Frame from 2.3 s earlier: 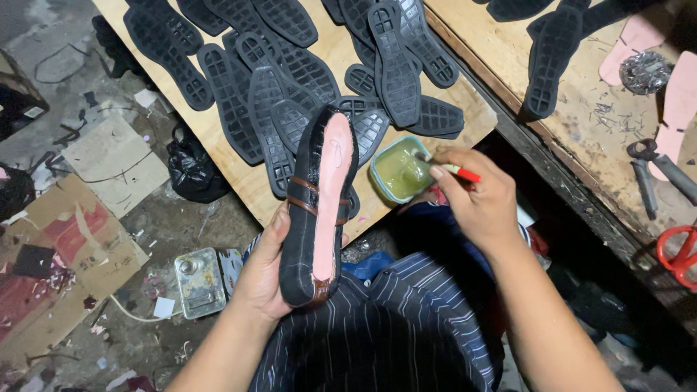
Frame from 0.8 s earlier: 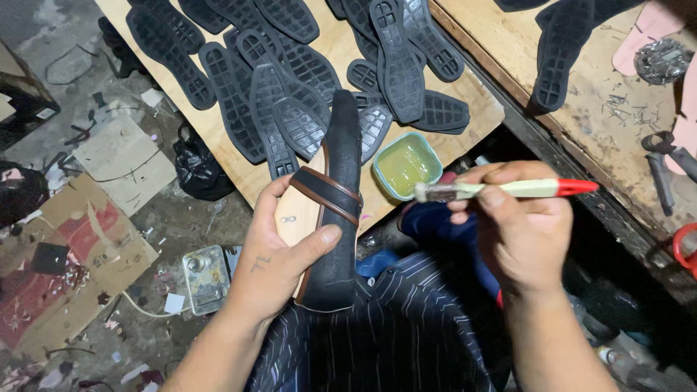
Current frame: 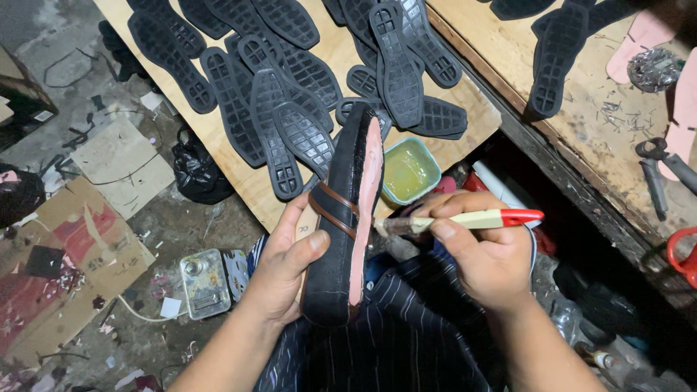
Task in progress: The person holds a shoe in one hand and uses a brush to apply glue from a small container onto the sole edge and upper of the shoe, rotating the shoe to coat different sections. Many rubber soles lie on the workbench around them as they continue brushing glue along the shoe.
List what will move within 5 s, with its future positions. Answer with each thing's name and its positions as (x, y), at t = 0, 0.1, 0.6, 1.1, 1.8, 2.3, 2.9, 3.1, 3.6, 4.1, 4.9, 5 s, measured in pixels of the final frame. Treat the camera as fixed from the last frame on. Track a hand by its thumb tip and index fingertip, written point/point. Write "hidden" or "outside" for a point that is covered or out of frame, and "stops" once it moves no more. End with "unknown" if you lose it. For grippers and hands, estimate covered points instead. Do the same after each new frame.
black loafer with brown strap and pink underside: (346, 213) (348, 214) (348, 210) (347, 216) (350, 221) (351, 221) (347, 218) (347, 218) (348, 214) (348, 215) (347, 203) (345, 199)
cream glue brush with red tip: (460, 221) (463, 216) (458, 221) (443, 253) (447, 244) (451, 242) (429, 264) (425, 277) (460, 256) (451, 265) (444, 269) (442, 271)
left hand: (323, 235)/(326, 190) (326, 238)/(328, 191) (342, 252)/(319, 185) (330, 234)/(326, 191) (337, 239)/(333, 196) (338, 239)/(333, 196) (331, 225)/(336, 201) (329, 225)/(328, 199) (333, 227)/(328, 191) (341, 236)/(331, 189) (340, 224)/(326, 182) (341, 229)/(318, 182)
right hand: (439, 229)/(437, 215) (445, 222)/(446, 206) (440, 226)/(439, 210) (415, 265)/(413, 250) (421, 249)/(425, 233) (423, 244)/(429, 231) (399, 264)/(411, 245) (394, 278)/(404, 259) (424, 264)/(431, 248) (416, 259)/(432, 242) (410, 264)/(425, 248) (406, 266)/(420, 250)

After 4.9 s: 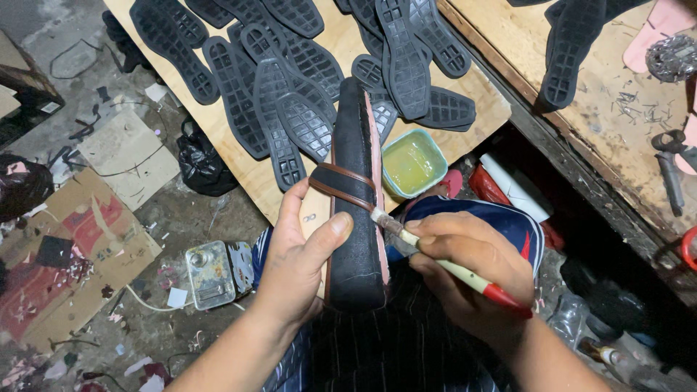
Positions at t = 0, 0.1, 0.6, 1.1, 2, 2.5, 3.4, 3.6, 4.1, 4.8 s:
black loafer with brown strap and pink underside: (351, 196) (349, 192) (347, 187) (351, 186) (351, 183) (354, 183) (345, 176) (349, 179) (350, 181) (353, 185)
cream glue brush with red tip: (450, 265) (448, 267) (458, 287) (465, 258) (459, 282) (443, 270) (442, 298) (453, 278) (444, 273) (458, 262)
left hand: (343, 218)/(330, 175) (344, 223)/(321, 174) (337, 214)/(321, 167) (345, 221)/(326, 170) (334, 207)/(334, 165) (341, 203)/(338, 161) (326, 187)/(331, 162) (330, 189)/(337, 163) (328, 182)/(342, 170) (332, 184)/(348, 179)
right hand: (415, 259)/(430, 243) (410, 261)/(425, 245) (420, 277)/(432, 264) (430, 250)/(444, 236) (425, 273)/(433, 257) (407, 266)/(422, 246) (408, 299)/(411, 284) (423, 275)/(431, 265) (415, 272)/(423, 260) (426, 257)/(438, 248)

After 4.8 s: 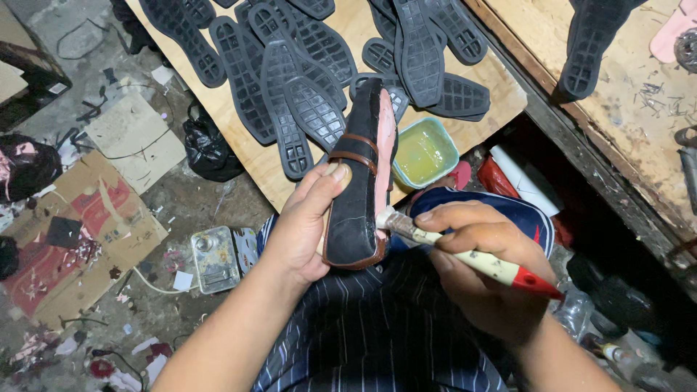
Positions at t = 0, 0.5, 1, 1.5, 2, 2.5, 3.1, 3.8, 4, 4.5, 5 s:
black loafer with brown strap and pink underside: (360, 174) (360, 176) (358, 176) (352, 167) (354, 179) (363, 225) (319, 175) (286, 201) (291, 207) (294, 207) (328, 221)
cream glue brush with red tip: (468, 256) (454, 255) (458, 261) (474, 240) (549, 194) (496, 176) (471, 207) (440, 149) (443, 149) (532, 169) (466, 246)
left hand: (339, 172)/(356, 168) (340, 170)/(355, 167) (336, 169)/(358, 164) (348, 184)/(337, 152) (324, 186)/(341, 148) (258, 182)/(362, 186) (301, 204)/(307, 166) (283, 230)/(283, 174) (290, 233)/(282, 180) (306, 242)/(308, 198) (357, 266)/(338, 181)
right hand: (435, 250)/(448, 240) (420, 256)/(434, 243) (427, 261)/(439, 252) (442, 239)/(455, 230) (524, 183)/(530, 161) (532, 149)/(478, 138) (489, 195)/(447, 170) (427, 157)/(431, 144) (433, 152)/(438, 139) (550, 164)/(530, 156) (439, 251)/(452, 222)

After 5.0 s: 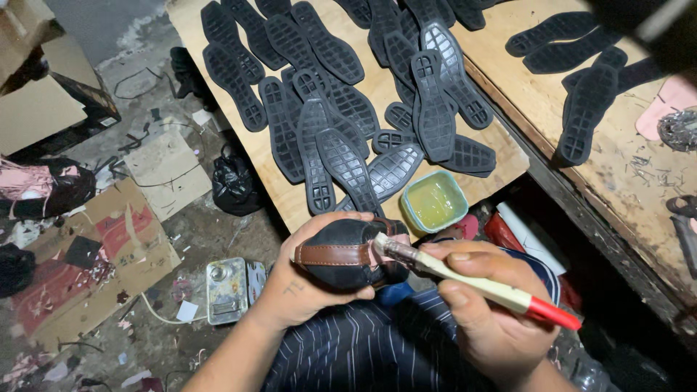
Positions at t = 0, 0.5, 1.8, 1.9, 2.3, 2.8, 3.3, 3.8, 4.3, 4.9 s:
cream glue brush with red tip: (475, 283) (479, 267) (461, 296) (463, 299) (462, 284) (460, 286) (457, 297) (456, 279) (455, 284) (452, 285)
left hand: (372, 298)/(359, 219) (367, 288)/(362, 221) (376, 298)/(369, 229) (376, 297)/(368, 228) (375, 298)/(368, 229) (375, 299)/(366, 232) (375, 298)/(382, 245) (376, 300)/(376, 244) (375, 296)/(380, 242) (378, 294)/(380, 237)
right hand: (450, 286)/(462, 260) (456, 271)/(458, 250) (431, 298)/(439, 276) (428, 301)/(439, 278) (430, 285)/(440, 264) (427, 284)/(437, 264) (422, 296)/(430, 279) (426, 277)/(433, 258) (426, 282)/(432, 264) (420, 281)/(431, 261)

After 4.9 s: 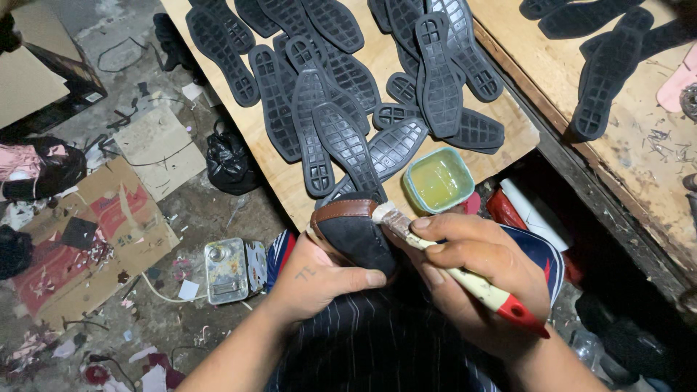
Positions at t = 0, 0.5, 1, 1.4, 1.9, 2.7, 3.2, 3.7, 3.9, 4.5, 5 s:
black loafer with brown strap and pink underside: (362, 241) (363, 241) (367, 243) (376, 251) (387, 255) (394, 258) (391, 247) (332, 222) (327, 230) (345, 227) (357, 172)
cream glue brush with red tip: (460, 272) (461, 263) (462, 256) (463, 239) (471, 228) (460, 221) (517, 194) (478, 195) (457, 196) (451, 239) (402, 298)
left hand: (380, 279)/(382, 219) (383, 276)/(385, 215) (382, 271)/(387, 222) (386, 273)/(396, 235) (379, 267)/(386, 210) (384, 265)/(396, 231) (353, 220)/(377, 209) (293, 185)/(345, 193) (305, 197)/(340, 191) (327, 191)/(357, 171) (330, 130)/(373, 138)
right hand: (425, 268)/(437, 248) (429, 259)/(439, 241) (433, 254)/(438, 237) (436, 244)/(442, 225) (443, 237)/(451, 220) (436, 230)/(443, 215) (489, 204)/(495, 192) (454, 203)/(465, 183) (438, 204)/(441, 187) (424, 242)/(426, 227) (386, 290)/(385, 277)

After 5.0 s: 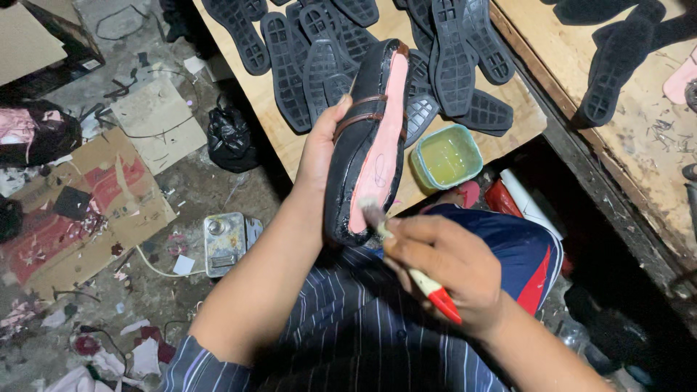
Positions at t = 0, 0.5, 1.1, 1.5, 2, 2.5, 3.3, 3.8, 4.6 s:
black loafer with brown strap and pink underside: (368, 144) (376, 158) (334, 182) (328, 191) (326, 192) (325, 188) (337, 137) (350, 142) (363, 183)
cream glue brush with red tip: (412, 264) (441, 233) (634, 223) (588, 201) (564, 200) (558, 201) (469, 214) (465, 214) (479, 190)
left hand: (344, 99)/(386, 110) (357, 112)/(399, 125) (335, 144)/(378, 131) (317, 155)/(365, 145) (352, 138)/(380, 130) (309, 154)/(357, 162) (306, 115)/(339, 102) (302, 121)/(340, 111) (345, 141)/(400, 154)
right hand: (395, 256)/(395, 242) (414, 241)/(413, 230) (622, 228)/(622, 212) (588, 201)/(584, 190) (568, 198)/(553, 186) (567, 196)/(550, 187) (448, 214)/(444, 199) (444, 215)/(439, 200) (452, 202)/(465, 159)

